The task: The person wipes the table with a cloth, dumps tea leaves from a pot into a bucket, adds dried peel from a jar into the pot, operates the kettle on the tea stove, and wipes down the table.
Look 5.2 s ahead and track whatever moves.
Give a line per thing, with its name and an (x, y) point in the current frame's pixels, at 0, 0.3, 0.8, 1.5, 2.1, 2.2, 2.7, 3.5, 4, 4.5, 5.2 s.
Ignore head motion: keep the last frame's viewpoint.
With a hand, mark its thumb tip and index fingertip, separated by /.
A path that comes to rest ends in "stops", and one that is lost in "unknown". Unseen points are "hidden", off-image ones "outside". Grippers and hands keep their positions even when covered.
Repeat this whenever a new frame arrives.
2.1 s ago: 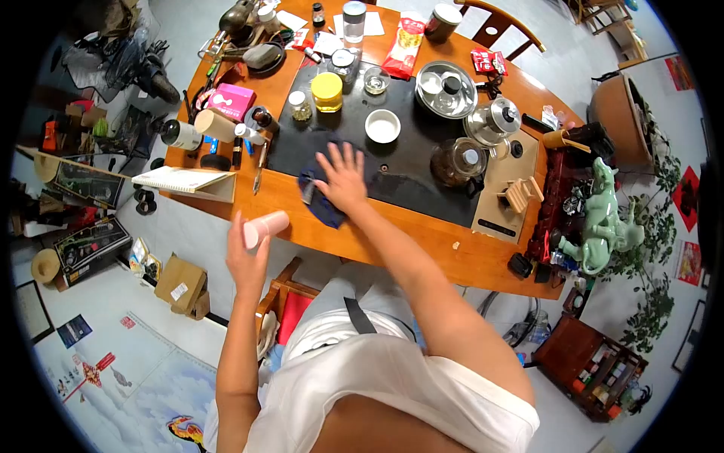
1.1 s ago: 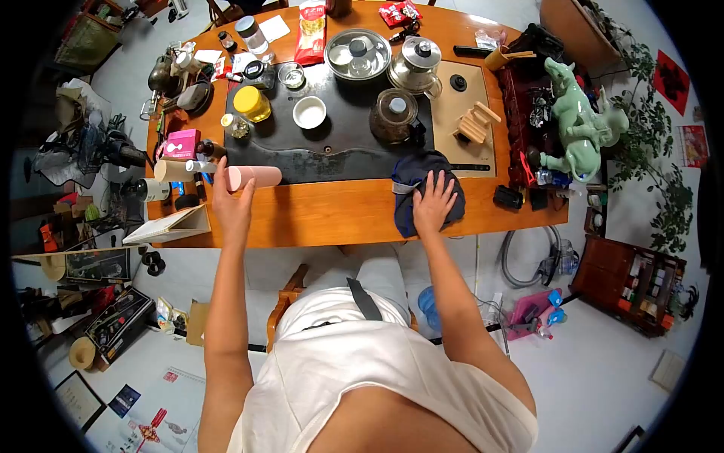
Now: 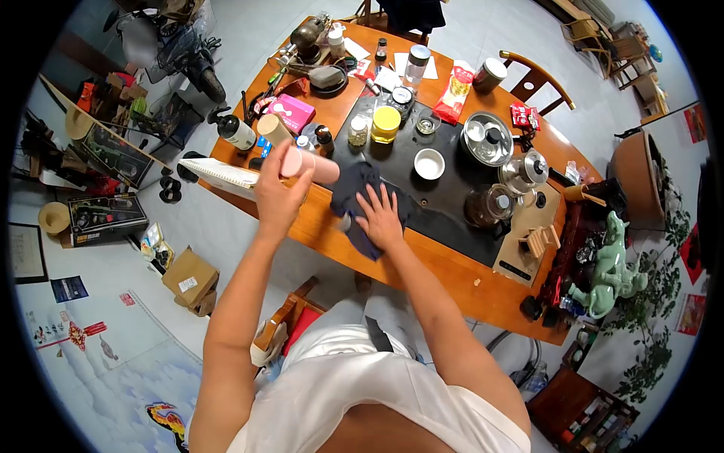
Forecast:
dark blue cloth: (366, 207) (355, 207) (460, 292) (474, 311) (434, 310) (439, 330) (500, 332) (506, 329) (522, 334) (530, 337) (528, 312)
pink thermos bottle: (309, 166) (301, 92) (314, 87) (321, 91) (330, 94) stops
small black case: (532, 308) (532, 308) (532, 308) (532, 308) (532, 308) (532, 308) (532, 308) (532, 308) (535, 311) (559, 329) (555, 322)
left hand: (307, 172)/(287, 140) (302, 90)/(283, 64) (321, 77)/(313, 62) (378, 106)/(369, 80) (478, 283)/(491, 272) (476, 280)/(488, 271) (462, 276)/(470, 273) (515, 311)/(528, 304) (528, 312)/(544, 306) (552, 333)/(561, 328) (557, 262)/(570, 254)
right hand: (358, 219)/(360, 195) (347, 224)/(347, 200) (445, 310)/(461, 295) (474, 314)/(478, 321) (432, 316)/(441, 307) (445, 335)/(447, 325) (519, 329)/(517, 335) (510, 332)/(516, 334) (517, 330)/(527, 336) (533, 336)/(542, 339) (515, 306)/(530, 296)

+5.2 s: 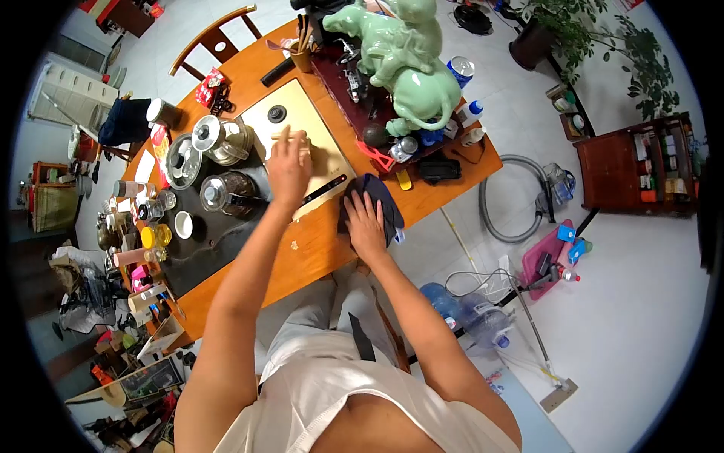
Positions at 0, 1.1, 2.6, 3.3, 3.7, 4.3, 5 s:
dark blue cloth: (373, 208) (312, 216) (313, 105) (337, 159) (333, 152) (298, 194) (279, 191)
small wooden rack: (296, 147) (259, 215) (278, 234) (285, 156) (293, 159) stops
left hand: (303, 155)/(301, 133) (229, 222)/(227, 212) (252, 240)/(246, 229) (264, 158)/(259, 155) (273, 158)/(269, 156) (278, 156)/(274, 150) (241, 191)/(251, 196)
right hand: (350, 222)/(348, 199) (292, 234)/(283, 217) (300, 105)/(296, 89) (325, 165)/(323, 143) (322, 160)/(320, 138) (271, 209)/(264, 188) (271, 210)/(262, 195)

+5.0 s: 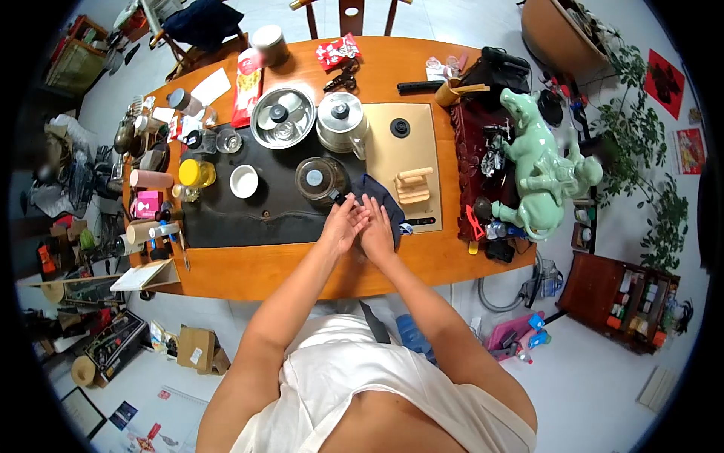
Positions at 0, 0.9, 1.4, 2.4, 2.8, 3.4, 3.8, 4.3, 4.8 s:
dark blue cloth: (379, 207) (315, 201) (305, 205) (339, 224) (341, 238) (358, 220) stops
glass teapot with black handle: (321, 181) (210, 248) (199, 246) (208, 248) (248, 231) (278, 207) (291, 215) (282, 238) (265, 245)
glass teapot lid: (315, 178) (200, 249) (189, 246) (197, 248) (237, 229) (273, 204) (290, 211) (278, 237) (263, 243)
left hand: (351, 193)/(352, 199) (222, 276)/(226, 280) (208, 273)/(214, 276) (216, 281)/(220, 283) (253, 266)/(255, 267) (294, 245)/(292, 244) (302, 246)/(304, 243) (287, 275)/(287, 271) (270, 280)/(275, 281)
right hand: (361, 221)/(358, 201) (295, 201)/(289, 183) (288, 224)/(275, 214) (325, 244)/(312, 228) (318, 256)/(315, 238) (330, 228)/(334, 213) (286, 243)/(297, 244) (278, 264)/(284, 265) (267, 266)/(271, 271)

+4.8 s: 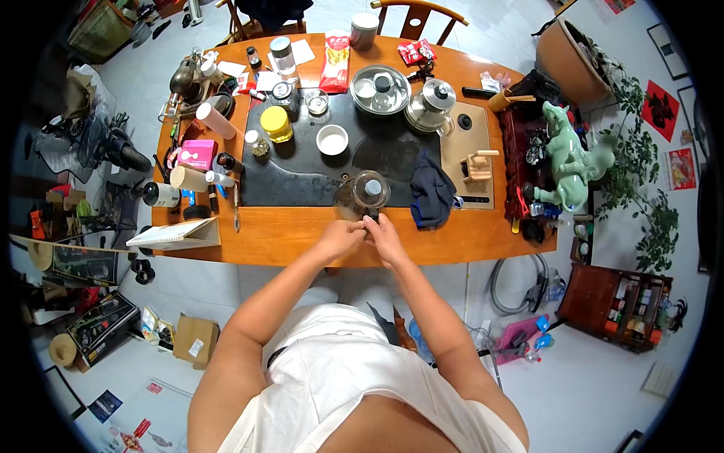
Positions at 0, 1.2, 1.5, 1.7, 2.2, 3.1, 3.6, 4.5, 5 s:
glass teapot with black handle: (364, 195) (332, 216) (328, 227) (345, 232) (362, 233) (299, 240) (282, 236) (296, 247) (302, 237)
glass teapot lid: (372, 188) (324, 193) (260, 204) (255, 235) (206, 283) (190, 321) (193, 325) (253, 254) (282, 219)
left hand: (367, 231)/(364, 236) (323, 201)/(312, 189) (246, 210)/(250, 208) (239, 243)/(248, 243) (194, 296)/(204, 296) (183, 333)/(190, 332) (187, 337)/(194, 335) (246, 259)/(246, 258) (284, 222)/(273, 220)
right hand: (366, 216)/(365, 223) (353, 239)/(350, 237) (356, 255)/(351, 250) (375, 256)/(369, 253) (395, 247)/(396, 253) (332, 253)/(334, 254) (312, 248)/(313, 250) (326, 264)/(325, 266) (330, 251)/(333, 248)

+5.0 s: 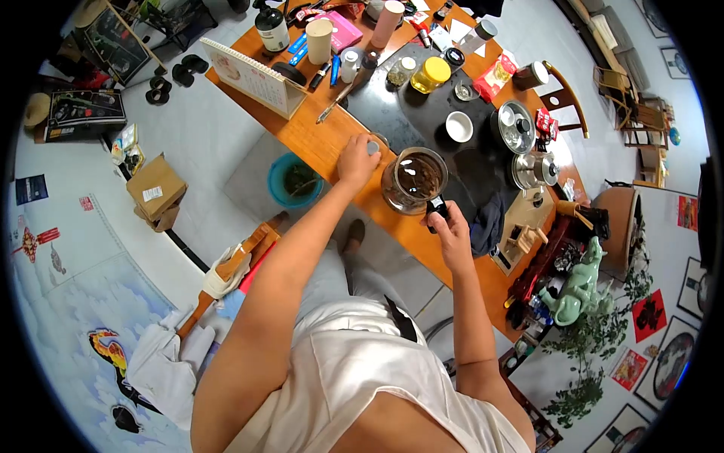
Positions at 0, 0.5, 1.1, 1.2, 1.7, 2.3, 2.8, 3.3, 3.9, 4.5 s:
glass teapot with black handle: (414, 181) (375, 171) (285, 204) (286, 204) (301, 198) (293, 200) (284, 200) (259, 207) (265, 192) (273, 188)
blue plastic bucket: (295, 180) (295, 180) (295, 180) (295, 180) (295, 180) (287, 168) (278, 179) (271, 192) (262, 197) (269, 199)
left hand: (378, 152)/(369, 142) (318, 183)/(313, 179) (286, 217)/(290, 217) (291, 216)/(294, 217) (293, 211)/(297, 211) (284, 185)/(286, 187) (274, 206)/(275, 208) (268, 223)/(270, 223) (266, 229)/(267, 229) (273, 225)/(273, 230)
right hand: (432, 214)/(431, 212) (409, 206)/(406, 203) (311, 227)/(310, 225) (309, 226)/(309, 224) (315, 219)/(317, 214) (310, 220)/(313, 219) (298, 218)/(303, 219) (258, 219)/(272, 208) (260, 225)/(261, 224) (289, 236)/(290, 232)

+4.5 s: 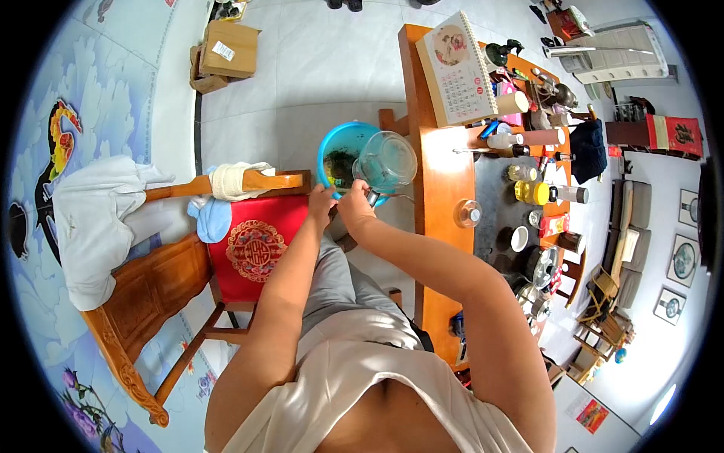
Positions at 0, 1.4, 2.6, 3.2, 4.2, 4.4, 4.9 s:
glass teapot with black handle: (385, 162) (452, 192) (490, 251) (494, 255) (513, 274) stops
left hand: (335, 185)/(332, 189) (336, 176)/(335, 178) (375, 185)/(371, 186) (370, 187)/(367, 188) (359, 177)/(357, 177) (386, 191)/(382, 190) (455, 240)/(446, 235)
right hand: (359, 210)/(362, 208) (484, 229)/(476, 227) (517, 285)/(510, 268) (518, 287)/(515, 272) (508, 294)/(501, 290) (506, 291)/(500, 285) (498, 278)/(492, 273)

